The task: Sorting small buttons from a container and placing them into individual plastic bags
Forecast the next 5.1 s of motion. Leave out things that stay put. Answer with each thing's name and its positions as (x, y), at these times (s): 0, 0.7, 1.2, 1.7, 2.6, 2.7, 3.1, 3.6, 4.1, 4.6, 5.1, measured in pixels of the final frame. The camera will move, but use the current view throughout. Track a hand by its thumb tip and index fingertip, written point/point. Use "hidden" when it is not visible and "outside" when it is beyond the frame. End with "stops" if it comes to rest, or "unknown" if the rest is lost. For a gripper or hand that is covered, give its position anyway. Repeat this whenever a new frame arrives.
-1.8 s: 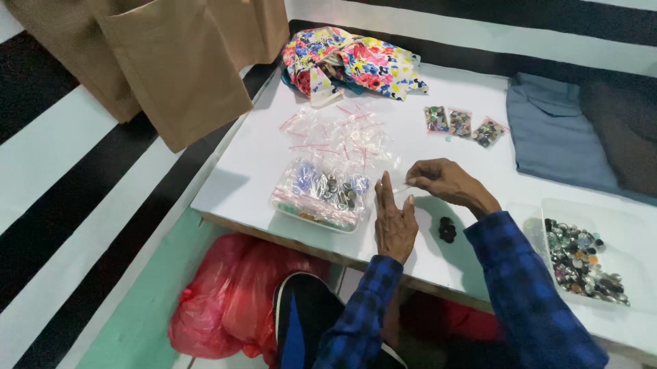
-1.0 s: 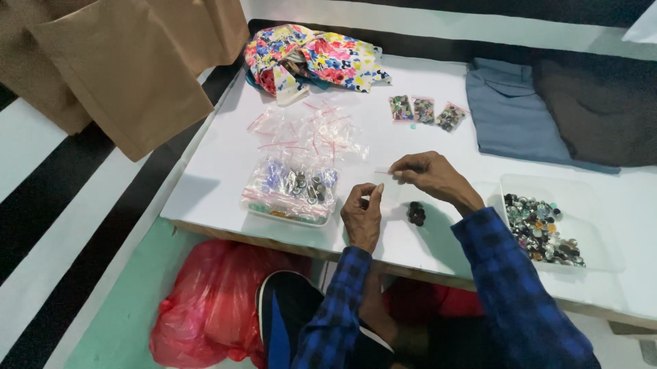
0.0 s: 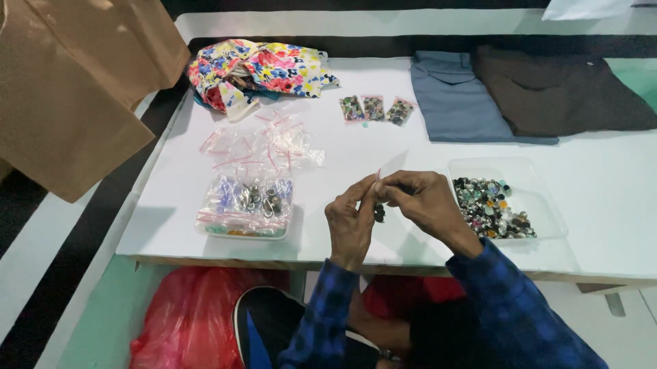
small clear zip bag: (390, 169) (363, 180) (362, 202) (328, 211) (335, 212) (337, 211) (341, 212) (338, 217) stops
left hand: (382, 185)/(383, 177) (360, 190)/(362, 187) (357, 214)/(361, 208) (322, 210)/(323, 207) (331, 208)/(326, 207) (330, 206)/(328, 204) (337, 208)/(333, 204) (338, 211)/(336, 207) (332, 210)/(329, 205) (330, 209)/(327, 205) (336, 212)/(334, 209)
right hand: (382, 189)/(373, 185) (390, 196)/(370, 192) (389, 214)/(373, 215) (381, 218)/(379, 208) (376, 224)/(372, 216) (377, 224)/(371, 215) (372, 205)/(370, 193) (356, 202)/(348, 197) (375, 220)/(375, 213) (366, 221)/(363, 217) (356, 208)/(352, 199)

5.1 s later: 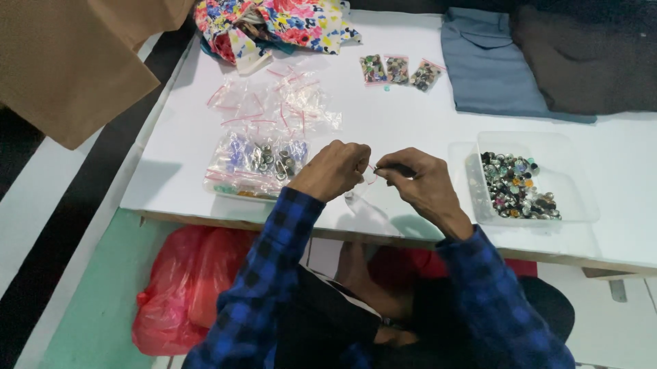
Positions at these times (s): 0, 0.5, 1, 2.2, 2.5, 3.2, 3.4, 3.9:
small clear zip bag: (358, 184) (352, 180) (357, 179) (354, 178) (360, 179) (363, 180) (367, 186) (379, 177)
small bunch of dark buttons: (391, 177) (392, 176) (392, 176) (389, 180) (358, 189) (361, 191) (366, 196) (387, 186)
left hand: (358, 177)/(357, 173) (345, 175)/(346, 171) (349, 174)/(350, 170) (344, 172)/(345, 170) (350, 174)/(351, 171) (366, 175)/(358, 154) (367, 173)/(362, 164) (371, 155)/(366, 162)
right hand: (383, 173)/(379, 163) (406, 172)/(393, 161) (405, 178)/(399, 169) (392, 183)/(383, 175) (383, 163)/(377, 158) (375, 180)/(372, 141) (375, 181)/(367, 134) (390, 172)/(385, 166)

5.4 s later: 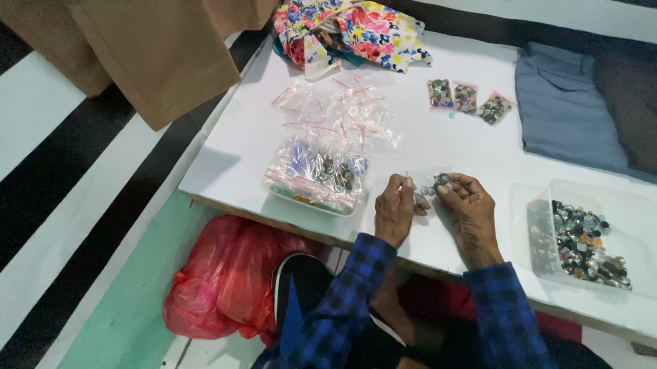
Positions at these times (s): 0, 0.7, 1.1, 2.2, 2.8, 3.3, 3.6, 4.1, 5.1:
small clear zip bag: (429, 184) (349, 173) (339, 175) (339, 170) (355, 175) stops
small bunch of dark buttons: (435, 184) (354, 163) (345, 170) (345, 166) (357, 171) stops
left hand: (409, 180)/(416, 189) (334, 192)/(352, 202) (348, 199)/(341, 196) (356, 196)/(339, 178) (373, 206)/(358, 183) (570, 237)/(586, 228) (557, 240)/(590, 223) (554, 242)/(559, 238) (598, 237)/(603, 234)
right hand: (442, 187)/(451, 177) (357, 162)/(361, 139) (352, 167)/(344, 149) (352, 172)/(343, 148) (387, 171)/(386, 152) (584, 229)/(574, 217) (591, 245)/(585, 235) (637, 253)/(621, 250) (600, 263)/(591, 255)

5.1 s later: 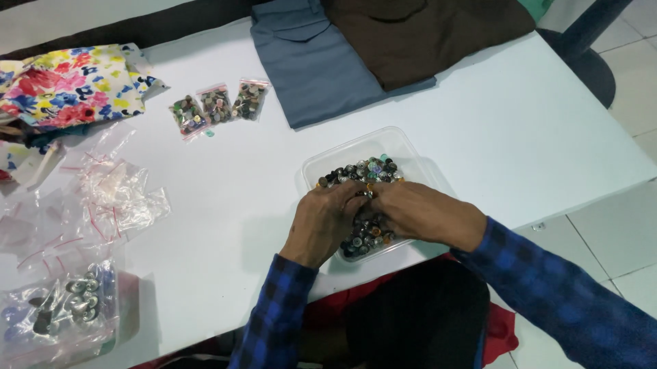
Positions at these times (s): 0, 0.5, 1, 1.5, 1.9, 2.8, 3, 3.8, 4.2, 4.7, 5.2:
left hand: (364, 197)/(367, 192) (363, 211)/(363, 187) (360, 211)/(371, 186) (367, 207)/(369, 195) (372, 195)/(377, 189) (344, 192)/(355, 188) (340, 188)/(351, 182) (336, 176)/(347, 177) (337, 177)/(349, 175) (328, 184)/(340, 171) (326, 185)/(337, 172)
right hand: (381, 219)/(375, 213) (384, 196)/(385, 202) (395, 220)/(381, 212) (378, 198)/(370, 200) (378, 188)/(371, 203) (387, 195)/(370, 186) (388, 194)/(372, 184) (390, 178)/(376, 174) (402, 179)/(391, 172) (370, 193)/(357, 183) (371, 182)/(362, 175)

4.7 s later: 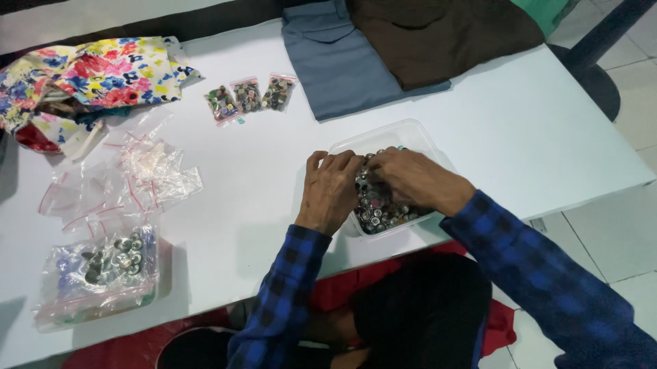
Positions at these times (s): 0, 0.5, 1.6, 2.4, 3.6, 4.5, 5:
dark round button: hidden hidden (362, 165) (347, 158) (283, 191) (282, 200) (274, 205)
left hand: (350, 176)/(363, 164) (348, 177)/(360, 165) (356, 175)/(364, 163) (342, 163)/(345, 158) (281, 195)/(281, 192) (279, 208)/(280, 197) (276, 205)/(273, 198)
right hand: (388, 188)/(376, 177) (389, 178)/(381, 172) (369, 171)/(366, 164) (368, 173)/(363, 172) (358, 180)/(352, 172) (286, 200)/(283, 196) (287, 202)/(284, 191)

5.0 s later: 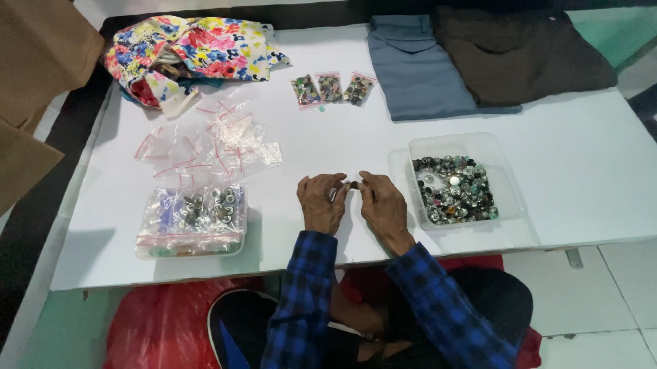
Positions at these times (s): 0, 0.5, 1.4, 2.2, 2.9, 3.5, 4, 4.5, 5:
left hand: (349, 185)/(347, 178) (417, 182)/(419, 174) (421, 175)/(421, 175) (419, 169)/(426, 163) (437, 169)/(443, 164) (429, 164)/(429, 159) (424, 155)/(421, 153) (428, 155)/(423, 154) (413, 163)/(417, 154)
right hand: (362, 183)/(361, 172) (433, 171)/(431, 168) (429, 175)/(417, 168) (444, 181)/(434, 173) (448, 161)/(441, 159) (434, 173)/(423, 169) (434, 176)/(436, 169) (438, 170)/(429, 172) (431, 162)/(427, 149)

